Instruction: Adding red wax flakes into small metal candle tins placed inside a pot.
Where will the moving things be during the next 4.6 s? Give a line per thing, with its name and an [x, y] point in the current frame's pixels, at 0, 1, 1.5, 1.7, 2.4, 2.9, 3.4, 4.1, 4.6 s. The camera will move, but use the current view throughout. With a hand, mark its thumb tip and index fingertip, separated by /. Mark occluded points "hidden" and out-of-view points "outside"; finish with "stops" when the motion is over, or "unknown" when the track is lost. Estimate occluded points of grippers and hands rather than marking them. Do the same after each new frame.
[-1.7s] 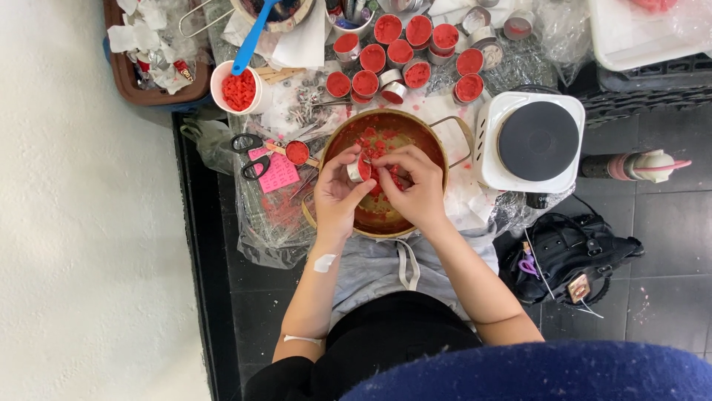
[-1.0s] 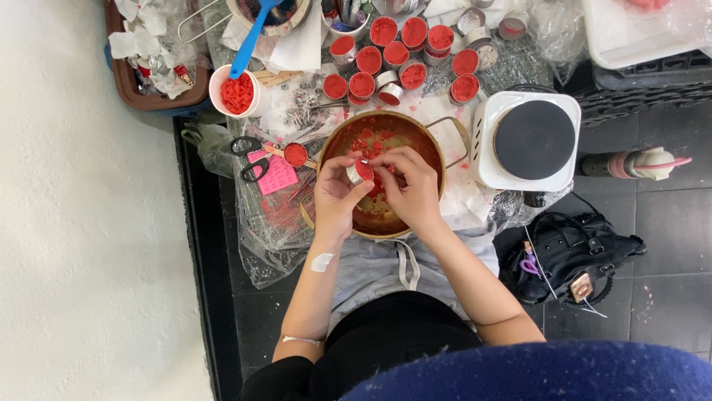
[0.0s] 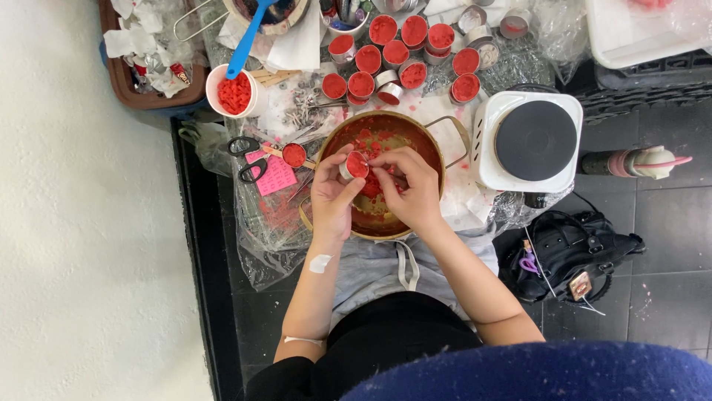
small thin metal tool: [368, 164] hidden hidden hidden hidden [381, 145] [391, 138] [368, 161] [369, 163]
left hand: [362, 182]/[344, 157] [362, 178]/[353, 155] [353, 172]/[355, 157] [347, 171]/[356, 158] [335, 167]/[352, 153] [368, 184]/[364, 154] [369, 184]/[353, 154] [369, 180]/[353, 146] [367, 180]/[357, 154]

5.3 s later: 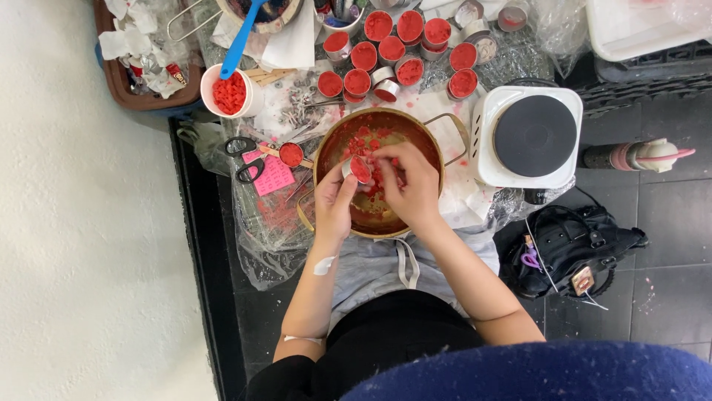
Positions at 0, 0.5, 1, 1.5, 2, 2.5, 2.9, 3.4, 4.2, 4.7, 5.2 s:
left hand: [354, 176]/[358, 157] [343, 171]/[340, 144] [354, 175]/[342, 150] [355, 177]/[346, 156] [353, 176]/[353, 159] [348, 171]/[353, 157] [341, 170]/[351, 155] [334, 167]/[348, 153] [351, 178]/[346, 150] [357, 179]/[355, 155] [351, 179]/[357, 157]
right hand: [384, 159]/[380, 152] [383, 159]/[374, 126] [372, 168]/[372, 161] [375, 174]/[371, 166] [375, 172]/[370, 165] [373, 171]/[369, 165] [374, 171]/[369, 164] [376, 167]/[372, 160] [375, 169]/[373, 162] stops

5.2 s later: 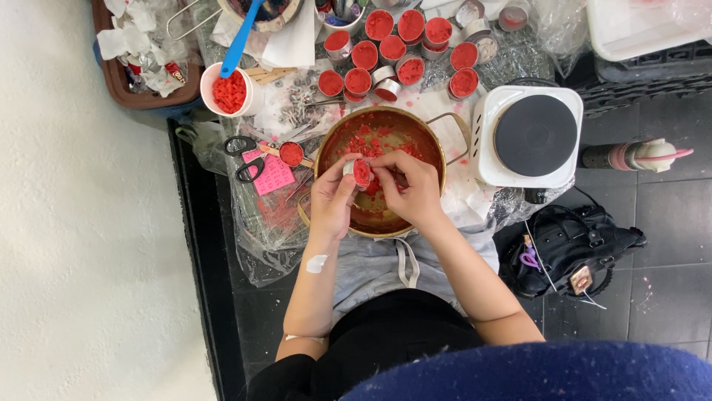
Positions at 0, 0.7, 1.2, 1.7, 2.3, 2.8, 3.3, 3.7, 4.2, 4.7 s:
small metal tin with red wax: [358, 172] [357, 167] [354, 165] [358, 164] [355, 175] [360, 170] [359, 167] [411, 118] hidden hidden
left hand: [352, 176]/[358, 155] [354, 177]/[352, 146] [355, 176]/[347, 145] [352, 172]/[353, 144] [362, 173]/[358, 157] [367, 172]/[362, 149] [355, 169]/[355, 147] [362, 164]/[364, 137] [381, 165]/[383, 144] [375, 162]/[376, 143]
right hand: [380, 168]/[377, 163] [389, 155]/[375, 137] [376, 167]/[380, 161] [373, 165]/[378, 148] [370, 173]/[378, 170] [376, 167]/[369, 158] [368, 181]/[371, 156] [408, 136]/[422, 105] [400, 64]/[401, 47] [410, 57]/[421, 50]

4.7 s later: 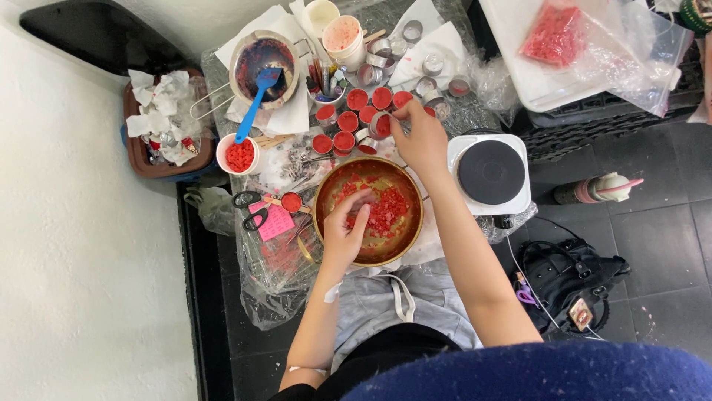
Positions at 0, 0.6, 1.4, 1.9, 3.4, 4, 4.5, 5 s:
small metal tin with red wax: [382, 126] [378, 185] [403, 175] [376, 198] [355, 202] stops
small metal tin with red wax: hidden [365, 192] [369, 188] hidden hidden hidden [353, 183] [353, 183]
left hand: [367, 207]/[368, 191] [377, 201]/[363, 178] [377, 195]/[357, 178] [382, 205]/[368, 173] [363, 207]/[360, 186] stops
right hand: [393, 121]/[401, 115] [376, 195]/[373, 169] [409, 168]/[399, 153] [385, 190]/[379, 176] [374, 207]/[377, 203] [377, 204]/[380, 199] [373, 205]/[373, 199] [375, 206]/[374, 201]

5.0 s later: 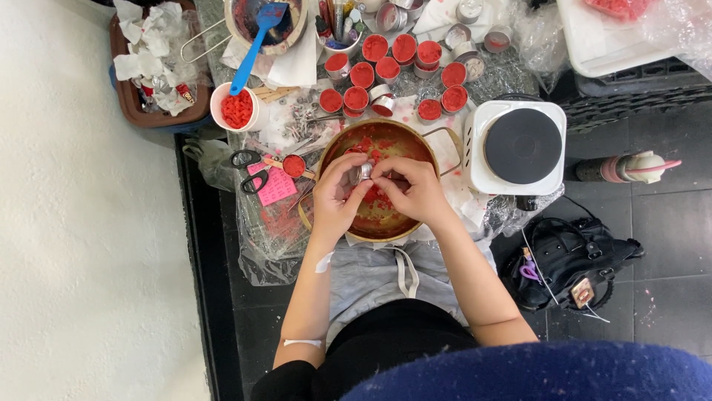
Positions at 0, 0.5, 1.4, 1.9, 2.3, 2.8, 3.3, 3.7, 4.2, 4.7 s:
small metal tin with red wax: [363, 172] [359, 173] [344, 162] [344, 176] [359, 179] [351, 177] [359, 181] [357, 181] [355, 170] [357, 170]
left hand: [370, 183]/[363, 159] [369, 183]/[361, 161] [355, 174]/[339, 147] [357, 178]/[349, 162] [368, 184]/[366, 162] [354, 187]/[355, 158] [363, 190]/[360, 163] [362, 188]/[360, 162] [351, 177]/[354, 151] [358, 183]/[353, 148]
right hand: [379, 181]/[378, 176] [377, 179]/[375, 173] [388, 167]/[384, 160] [376, 170]/[376, 164] [377, 175]/[375, 168] [373, 173]/[371, 165] [377, 177]/[372, 171] [375, 179]/[371, 173] [382, 173]/[378, 168] [387, 167]/[384, 163]

